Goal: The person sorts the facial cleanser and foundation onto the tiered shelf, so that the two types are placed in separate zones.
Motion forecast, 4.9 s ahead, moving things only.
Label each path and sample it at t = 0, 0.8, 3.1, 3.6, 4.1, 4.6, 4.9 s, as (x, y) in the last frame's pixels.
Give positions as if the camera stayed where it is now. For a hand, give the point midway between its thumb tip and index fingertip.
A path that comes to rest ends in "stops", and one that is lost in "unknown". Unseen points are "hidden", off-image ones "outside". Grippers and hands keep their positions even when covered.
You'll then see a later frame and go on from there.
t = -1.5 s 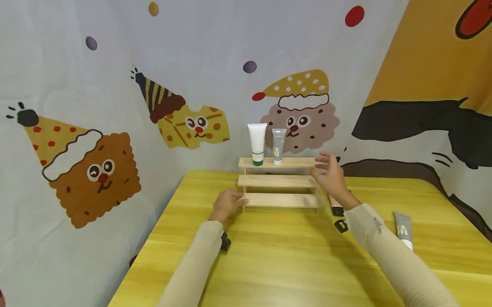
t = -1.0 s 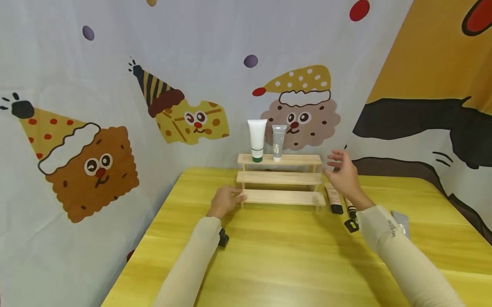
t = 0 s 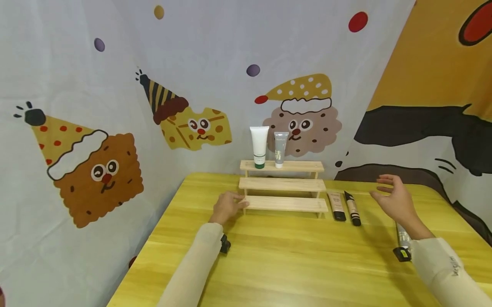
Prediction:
gray cleanser tube with white cap: (403, 236) (403, 236) (400, 237) (385, 221) (367, 213) (351, 206) (346, 204)
right hand: (378, 184) (411, 205) (396, 225) (384, 212) (367, 204) (349, 198) (345, 195)

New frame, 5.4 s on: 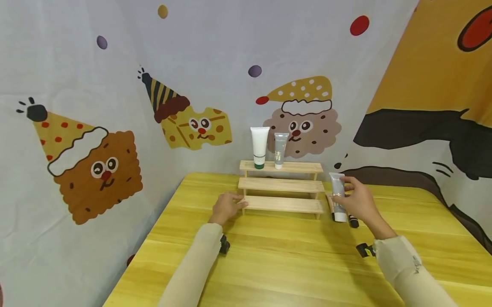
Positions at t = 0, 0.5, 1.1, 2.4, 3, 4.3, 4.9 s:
gray cleanser tube with white cap: (338, 197) (334, 190) (324, 184) (311, 165) (307, 157) (300, 150) (300, 149)
right hand: (339, 188) (339, 181) (328, 177) (314, 160) (309, 152) (304, 147) (304, 157)

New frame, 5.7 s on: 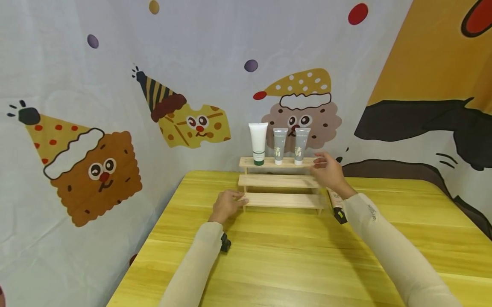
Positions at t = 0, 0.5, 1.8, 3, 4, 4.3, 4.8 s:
beige BB cream tube with black cap: (336, 202) (336, 202) (336, 202) (333, 201) (336, 192) (334, 188) (333, 184)
right hand: (314, 161) (324, 168) (339, 192) (332, 197) (336, 188) (336, 184) (334, 180)

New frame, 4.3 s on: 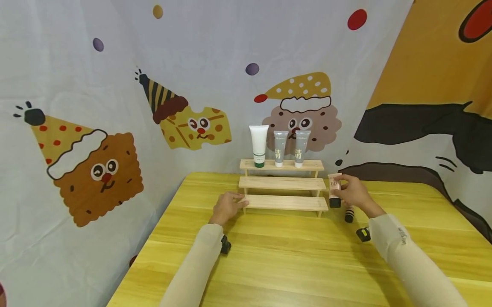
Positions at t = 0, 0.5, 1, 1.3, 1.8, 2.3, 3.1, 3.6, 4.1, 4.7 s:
beige BB cream tube with black cap: (334, 190) (333, 186) (325, 181) (321, 181) (308, 180) (296, 181) (285, 177) (277, 175) (273, 172) (270, 171)
right hand: (336, 186) (334, 182) (328, 175) (323, 174) (310, 175) (298, 175) (287, 171) (280, 168) (277, 166) (276, 164)

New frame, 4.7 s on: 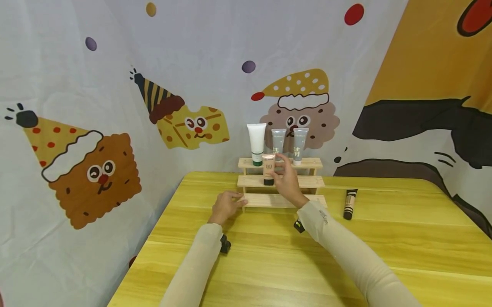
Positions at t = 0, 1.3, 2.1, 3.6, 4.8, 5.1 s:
right hand: (274, 163) (280, 171) (295, 177) (345, 186) (350, 196) (350, 197)

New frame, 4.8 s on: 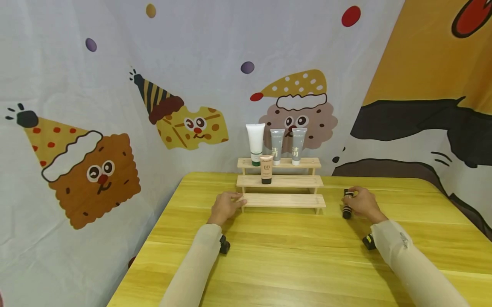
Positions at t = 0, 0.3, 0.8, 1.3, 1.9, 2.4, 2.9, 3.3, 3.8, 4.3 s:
black and beige striped foundation tube: (347, 204) (348, 204) (345, 202) (338, 195) (330, 188) (321, 181) (311, 176) (303, 171) (296, 169) hidden
right hand: (348, 195) (348, 197) (344, 194) (337, 188) (332, 182) (323, 177) (312, 173) (305, 169) (299, 168) unknown

